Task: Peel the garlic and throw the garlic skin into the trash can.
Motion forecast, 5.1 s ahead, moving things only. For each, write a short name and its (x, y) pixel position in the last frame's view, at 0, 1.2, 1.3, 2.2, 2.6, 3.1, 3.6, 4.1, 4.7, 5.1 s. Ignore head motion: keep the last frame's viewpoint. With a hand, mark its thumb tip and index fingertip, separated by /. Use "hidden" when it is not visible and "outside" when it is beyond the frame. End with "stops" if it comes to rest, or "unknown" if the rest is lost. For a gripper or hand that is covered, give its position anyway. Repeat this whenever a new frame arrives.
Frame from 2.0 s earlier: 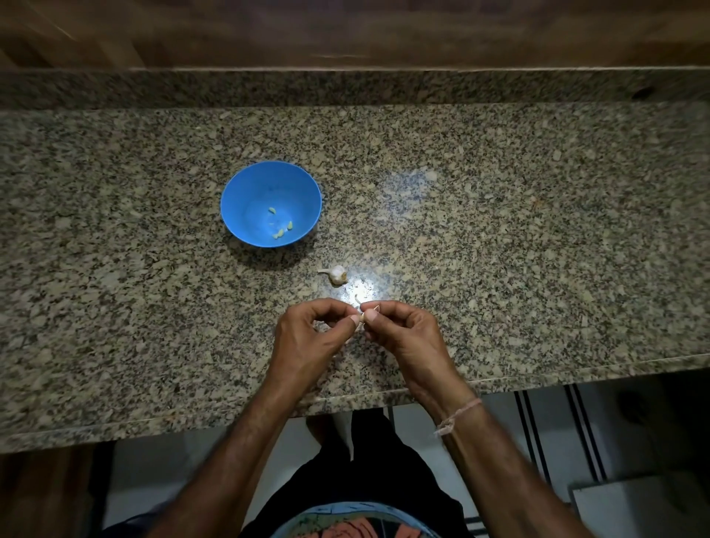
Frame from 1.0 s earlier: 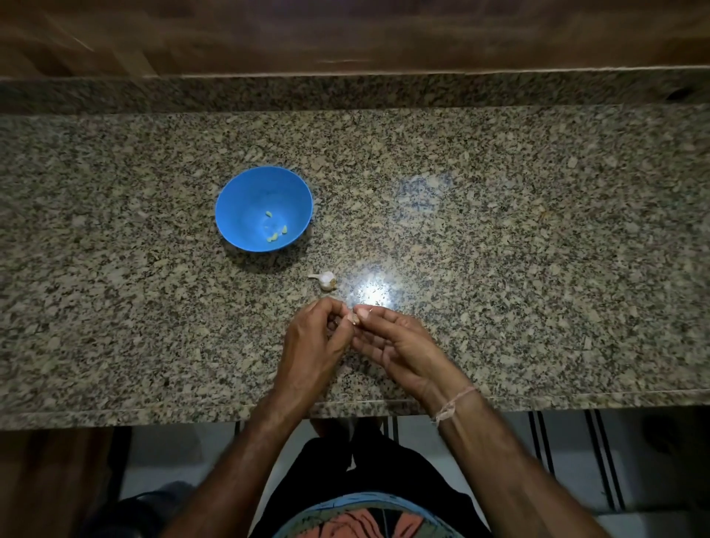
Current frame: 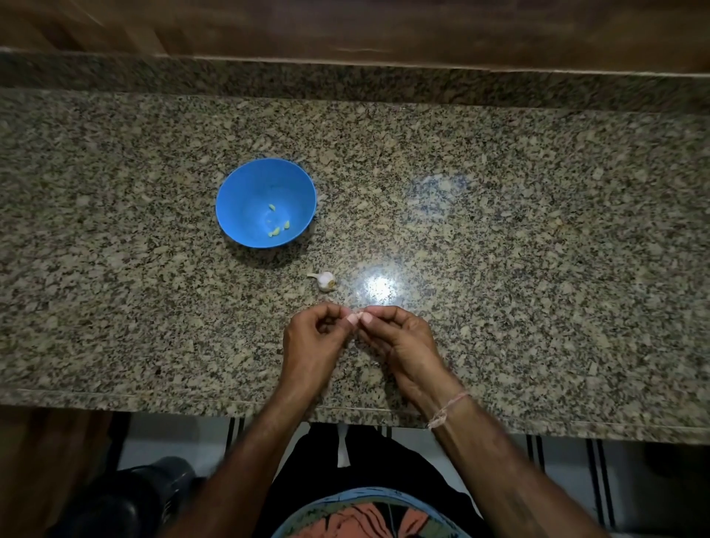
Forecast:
garlic clove: (359, 317) (365, 313) (365, 313) (351, 321) (348, 322) (374, 306) (357, 317) (359, 322) (359, 326) (357, 329)
left hand: (353, 314)/(351, 314) (333, 319)/(340, 325) (330, 323)/(336, 321) (344, 321)/(346, 317) (343, 319)/(345, 322) (340, 321)/(344, 322) (351, 317)/(348, 312) (353, 320)/(351, 319) (351, 323)/(350, 320) (350, 326)/(347, 328)
right hand: (362, 323)/(366, 313) (365, 324)/(365, 312) (367, 323)/(365, 312) (354, 328)/(357, 320) (352, 326)/(352, 319) (377, 315)/(372, 306) (362, 318)/(362, 315) (361, 322)/(363, 317) (362, 327)/(364, 321) (362, 329)/(361, 326)

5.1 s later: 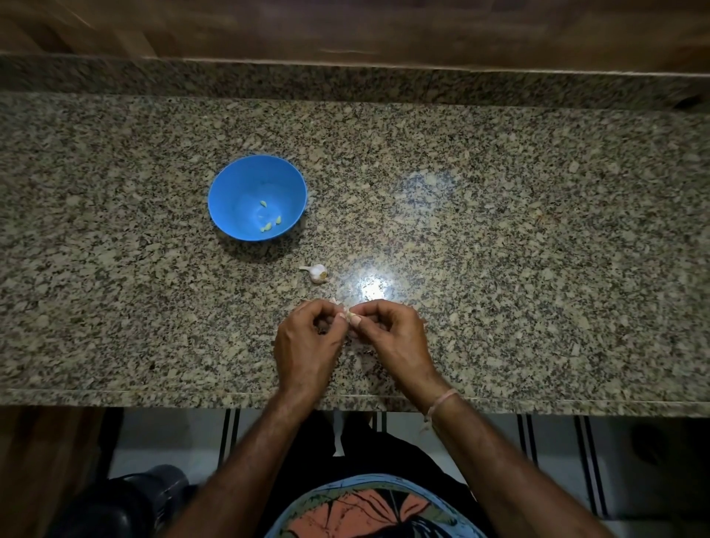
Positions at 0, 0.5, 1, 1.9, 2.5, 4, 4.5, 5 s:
left hand: (343, 314)/(340, 316) (345, 308)/(344, 309) (343, 309)/(344, 329) (334, 295)/(341, 313) (340, 304)/(346, 310) (346, 303)/(343, 301) (345, 307)/(345, 307) (344, 306)/(346, 308)
right hand: (355, 316)/(354, 314) (358, 315)/(357, 312) (353, 317)/(366, 336) (346, 302)/(353, 324) (355, 308)/(348, 327) (352, 308)/(353, 299) (352, 312)/(358, 303) (350, 315)/(352, 300)

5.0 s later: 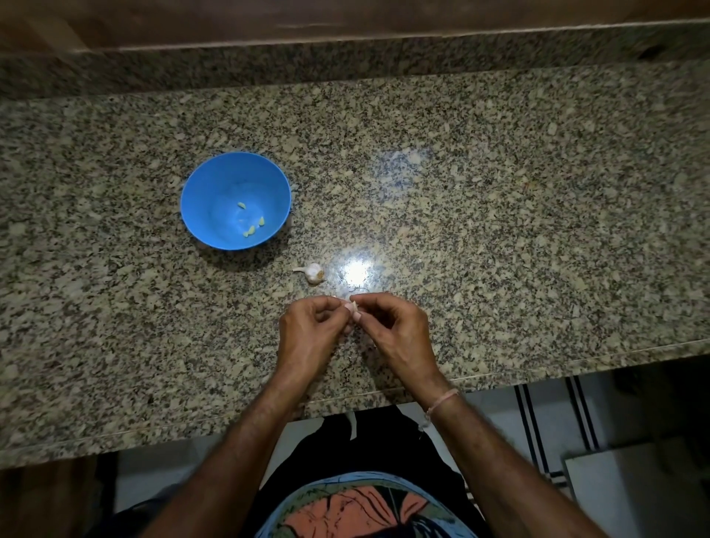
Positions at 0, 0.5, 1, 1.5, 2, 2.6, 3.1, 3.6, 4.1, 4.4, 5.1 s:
garlic clove: (352, 308) (354, 312) (358, 309) (358, 311) (362, 311) (360, 315) (360, 312) (379, 301) (362, 305) stops
left hand: (349, 305)/(352, 307) (353, 309)/(353, 307) (341, 312)/(342, 313) (352, 308)/(353, 310) (355, 317)/(356, 309) (352, 311)/(353, 315) (353, 314)/(359, 321) (357, 308)/(351, 310) (351, 303)/(356, 299) (348, 303)/(351, 300) (348, 299)/(350, 303)
right hand: (357, 313)/(357, 297) (358, 312)/(357, 298) (360, 316)/(358, 300) (363, 314)/(367, 313) (368, 313)/(368, 307) (365, 318)/(366, 310) (366, 308)/(364, 313) (385, 292)/(378, 304) (369, 308)/(363, 307) (362, 311)/(363, 298) (357, 308)/(362, 305)

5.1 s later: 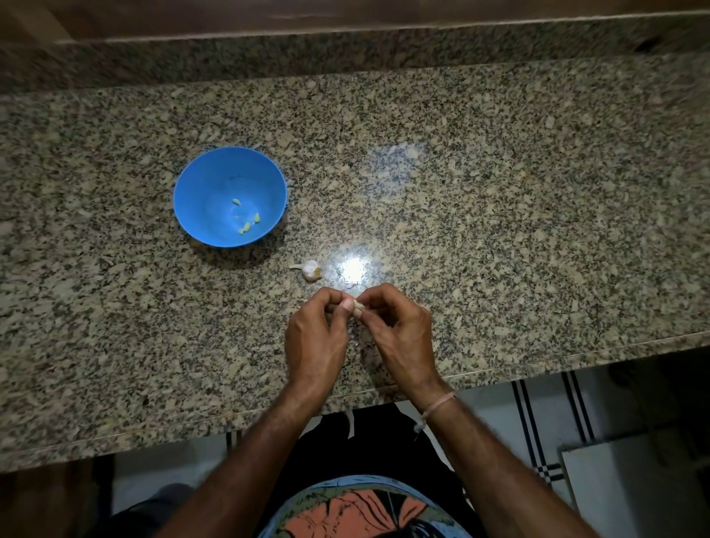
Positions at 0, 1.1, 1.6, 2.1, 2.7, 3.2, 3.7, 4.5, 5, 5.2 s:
garlic clove: (356, 305) (352, 305) (352, 307) (344, 310) (316, 311) (303, 305) stops
bits of papery garlic skin: hidden hidden hidden hidden hidden hidden hidden (327, 316) (323, 344) (325, 344)
left hand: (346, 296)/(349, 300) (341, 298)/(344, 300) (343, 296)/(344, 311) (335, 299)/(343, 323) (311, 312)/(311, 311) (354, 341)/(339, 314) (359, 313)/(336, 285) (322, 315)/(329, 314) (322, 339)/(319, 345) (323, 338)/(321, 343)
right hand: (356, 305)/(361, 302) (356, 312)/(359, 301) (353, 314)/(361, 312) (355, 315)/(357, 297) (361, 318)/(360, 303) (395, 331)/(398, 297) (409, 311)/(405, 286) (369, 298)/(355, 268) (372, 312)/(360, 294) (347, 303)/(338, 286)

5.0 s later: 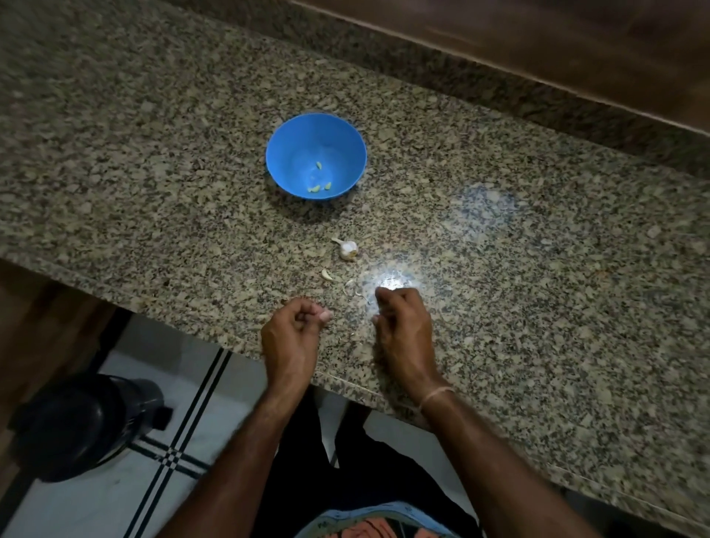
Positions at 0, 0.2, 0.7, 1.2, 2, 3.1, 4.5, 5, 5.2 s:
bits of papery garlic skin: (324, 316) (325, 316) (321, 317) (318, 319) (48, 437) outside hidden hidden hidden
left hand: (326, 311)/(320, 315) (327, 311)/(322, 314) (325, 313)/(317, 317) (320, 315)/(312, 318) (39, 448)/(19, 465) outside outside outside (28, 442)/(36, 404)
right hand: (381, 312)/(379, 291) (363, 293)/(363, 275) (351, 285)/(347, 288) (363, 298)/(354, 306) (74, 421)/(53, 429) outside outside outside (40, 442)/(63, 416)

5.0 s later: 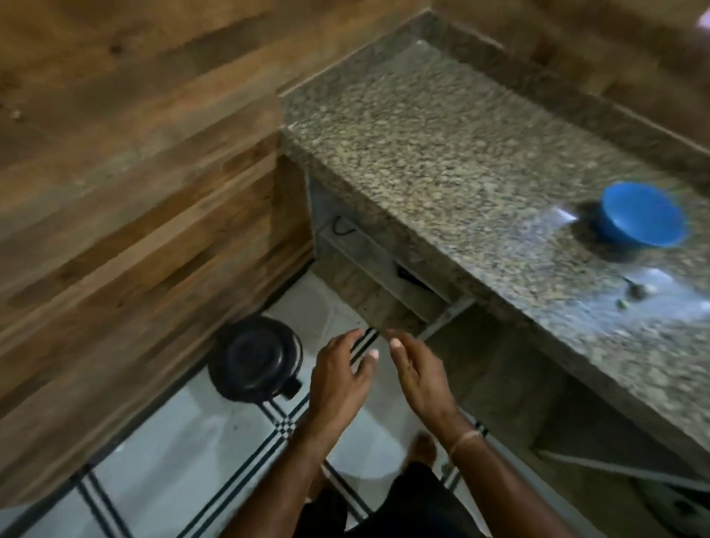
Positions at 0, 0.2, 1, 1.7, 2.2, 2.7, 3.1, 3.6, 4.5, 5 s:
garlic clove: (621, 304) (621, 304) (621, 304) (642, 249) (633, 237) stops
garlic bulb with stem: (638, 291) (638, 291) (638, 291) (638, 291) (654, 294) (673, 299) (705, 313) (689, 324) (649, 303) (638, 293)
left hand: (375, 347)/(364, 326) (478, 334)/(471, 312) (633, 309)/(643, 294) (663, 247)/(666, 240) (647, 303)/(663, 293) (692, 293)/(681, 292) outside/(709, 306) (702, 327)/(697, 322) (656, 304)/(662, 294) (619, 327)/(621, 304)
right hand: (392, 340)/(384, 330) (496, 337)/(484, 327) (672, 327)/(693, 311) (656, 328)/(689, 299) (655, 326)/(688, 299) outside outside (701, 324)/outside (685, 326)/(691, 328) (643, 338)/(657, 339)

